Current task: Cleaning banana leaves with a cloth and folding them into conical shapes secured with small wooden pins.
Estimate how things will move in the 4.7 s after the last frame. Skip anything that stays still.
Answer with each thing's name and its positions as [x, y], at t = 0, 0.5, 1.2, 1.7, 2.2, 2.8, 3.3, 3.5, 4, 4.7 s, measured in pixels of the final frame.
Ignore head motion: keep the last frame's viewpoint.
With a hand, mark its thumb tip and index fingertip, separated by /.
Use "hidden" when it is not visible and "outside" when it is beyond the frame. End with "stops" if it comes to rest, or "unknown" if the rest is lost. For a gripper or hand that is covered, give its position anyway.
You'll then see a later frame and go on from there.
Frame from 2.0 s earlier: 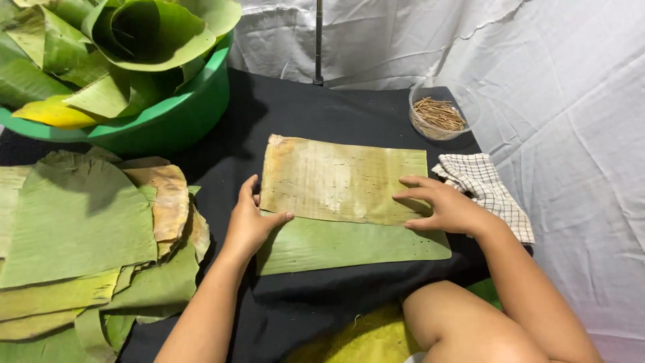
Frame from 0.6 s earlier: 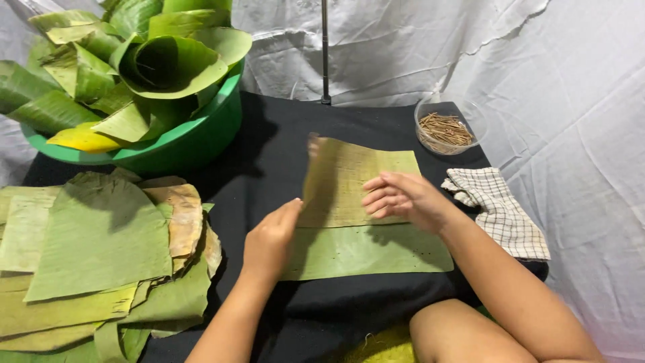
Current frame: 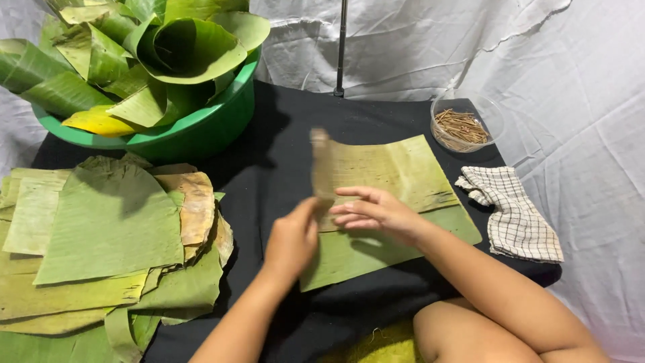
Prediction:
yellow-brown banana leaf: [378, 179] [356, 189] [350, 137] [345, 172] [451, 232] [360, 256] [364, 253] [370, 216] [364, 211] [375, 219]
green banana leaf: [383, 252] [360, 251] [308, 206] [289, 191] [324, 237] [306, 238] [328, 199] [359, 148] [356, 157] [354, 157]
left hand: [312, 225]/[318, 202] [284, 208]/[296, 188] [194, 195]/[261, 154] [297, 206]/[287, 189] [303, 221]/[313, 215] [329, 232]/[318, 194] [334, 229]/[318, 199] [304, 205]/[308, 202] [295, 221]/[294, 199] [296, 216]/[285, 179]
right hand: [347, 205]/[338, 191] [382, 201]/[388, 134] [420, 169]/[421, 158] [391, 203]/[385, 199] [471, 171]/[450, 182] [349, 176]/[341, 138] [384, 179]/[392, 173] [417, 145]/[428, 138] [427, 175]/[441, 169] [434, 184]/[436, 132]

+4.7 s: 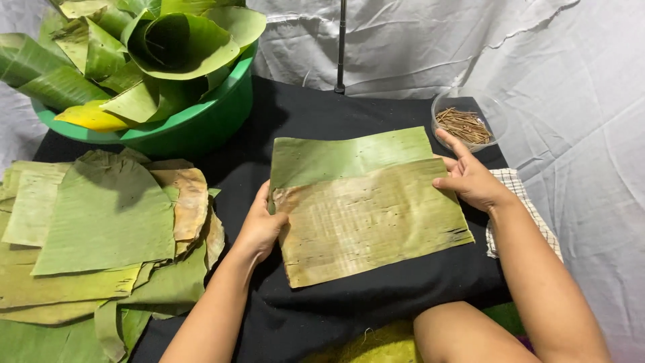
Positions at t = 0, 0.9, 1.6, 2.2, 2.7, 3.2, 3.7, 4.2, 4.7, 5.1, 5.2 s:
yellow-brown banana leaf: [371, 220] [368, 225] [356, 226] [359, 227] [364, 222] [360, 216] [353, 219] [344, 230] [349, 231] [370, 223] [370, 223]
green banana leaf: [351, 156] [354, 159] [348, 169] [342, 169] [335, 159] [331, 157] [329, 167] [346, 179] [340, 180] [344, 167] [344, 167]
left hand: [290, 216]/[280, 178] [284, 204]/[284, 191] [283, 200]/[280, 187] [288, 204]/[287, 195] [293, 202]/[272, 192] [293, 209]/[276, 192] [290, 204]/[273, 192] [292, 204]/[277, 196] [306, 216]/[296, 204] [313, 230]/[309, 208] [313, 231]/[309, 208]
right hand: [432, 185]/[435, 132] [427, 167]/[429, 155] [418, 171]/[436, 171] [430, 154]/[419, 154] [415, 182]/[423, 166] [404, 160]/[422, 134] [418, 176]/[412, 165] [400, 176]/[417, 173] [393, 185]/[397, 179] [401, 140]/[405, 145] [399, 141]/[403, 146]

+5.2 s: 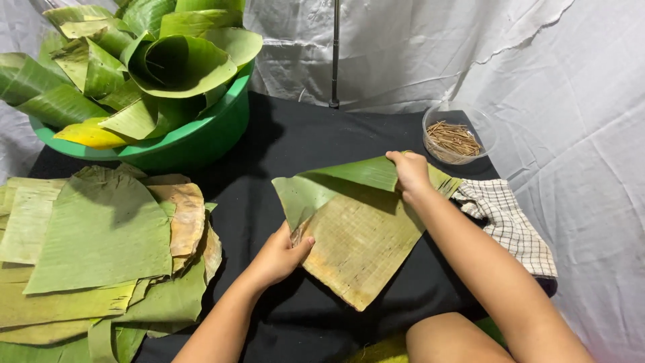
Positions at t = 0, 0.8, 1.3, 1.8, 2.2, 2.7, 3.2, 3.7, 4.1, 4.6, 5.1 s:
yellow-brown banana leaf: [365, 234] [359, 241] [360, 252] [360, 230] [359, 229] [368, 235] [354, 206] [245, 161] [244, 161] [232, 164] [252, 143]
green banana leaf: [338, 179] [334, 186] [321, 200] [321, 214] [269, 216] [275, 231] [314, 290] [289, 246] [292, 246] [310, 238] [328, 225]
left hand: [309, 244]/[305, 221] [298, 231]/[293, 210] [297, 221]/[284, 199] [291, 218]/[236, 192] [335, 264]/[339, 211] [329, 261]/[346, 219] [344, 274]/[335, 218] [271, 213]/[280, 189] [275, 217]/[282, 195] [272, 210]/[282, 191] [295, 194]/[305, 172]
right hand: [391, 153]/[395, 158] [376, 170]/[384, 189] [352, 208]/[383, 231] [342, 245]/[340, 236] [348, 246]/[349, 248] [367, 250]/[378, 262] [386, 167]/[368, 177] [313, 261]/[308, 234] [311, 263]/[313, 251] [357, 265]/[360, 265] [368, 243]/[347, 220]

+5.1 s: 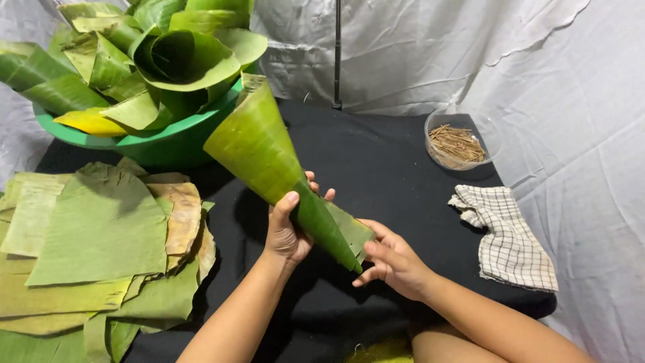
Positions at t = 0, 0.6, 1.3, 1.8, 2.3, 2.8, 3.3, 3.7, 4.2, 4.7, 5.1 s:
yellow-brown banana leaf: [256, 144] [341, 167] [353, 157] [392, 213] [378, 186] [369, 174] [349, 162] [348, 159] [373, 159] [399, 179] [396, 179]
green banana leaf: [328, 227] [347, 233] [327, 227] [349, 257] [341, 249] [338, 243] [342, 241] [346, 223] [351, 219] [360, 227] [356, 238]
left hand: [295, 195]/[307, 174] [367, 242]/[344, 197] [349, 235]/[316, 189] [362, 283]/[375, 248] [361, 258]/[369, 244] [342, 240]/[361, 231] [359, 238]/[354, 220] [359, 235]/[356, 215] [357, 260]/[363, 213] [359, 247]/[370, 221] [354, 228]/[373, 242]
right hand: [366, 246]/[347, 223] [336, 258]/[339, 245] [410, 209]/[400, 189] [406, 188]/[401, 149] [391, 194]/[384, 187] [357, 243]/[403, 173] [340, 253]/[346, 255] [344, 244]/[350, 245] [354, 244]/[357, 243] [402, 191]/[401, 173] [397, 203]/[397, 183]

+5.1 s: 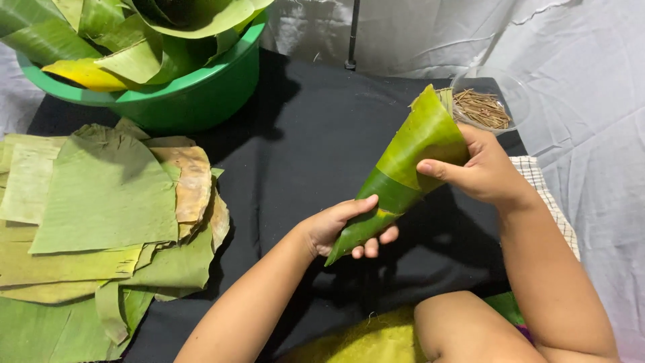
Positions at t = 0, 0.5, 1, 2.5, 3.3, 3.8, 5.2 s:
yellow-brown banana leaf: [423, 143] [405, 149] [433, 136] [428, 140] [383, 118] [440, 113] [419, 93]
green banana leaf: [375, 207] [365, 209] [382, 178] [379, 185] [357, 168] [408, 161] [405, 145]
left hand: [373, 196]/[392, 212] [364, 181]/[383, 196] [383, 224]/[350, 145] [375, 222]/[354, 152] [344, 172]/[358, 167] [404, 172]/[399, 149] [392, 147]/[405, 148]
right hand: [423, 169]/[423, 148] [394, 229]/[407, 138] [407, 192]/[433, 133] [410, 193]/[420, 151] [534, 95]/[537, 93] [569, 77]/[542, 76] [460, 129]/[461, 128]

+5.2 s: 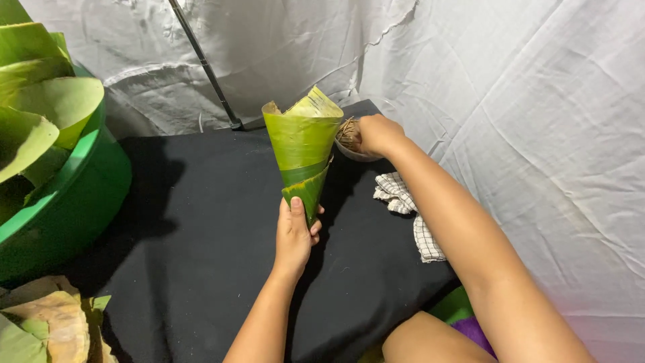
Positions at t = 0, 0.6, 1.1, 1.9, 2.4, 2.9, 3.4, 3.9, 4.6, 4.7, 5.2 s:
yellow-brown banana leaf: [301, 136] [295, 136] [294, 138] [287, 138] [284, 133] [288, 130] [294, 131] [295, 129] [307, 126] stops
small wooden pin: hidden hidden hidden [359, 130] [308, 182] [306, 193] [309, 195] [306, 198] [316, 193] [316, 193] hidden
left hand: [291, 196]/[308, 190] [287, 196]/[303, 188] [286, 196]/[303, 189] [279, 197]/[295, 186] [275, 196]/[297, 185] [276, 196]/[300, 186] [277, 195]/[298, 188] [277, 197]/[292, 181] [286, 197]/[294, 178] stops
right hand: [361, 148]/[362, 147] [366, 141]/[366, 141] [359, 155]/[356, 154] [367, 135]/[364, 128] [314, 181]/[319, 175] [311, 193]/[317, 189] [313, 197]/[315, 192] [310, 197]/[313, 196] [321, 189]/[321, 195] [320, 189]/[320, 196] [310, 197]/[312, 199]

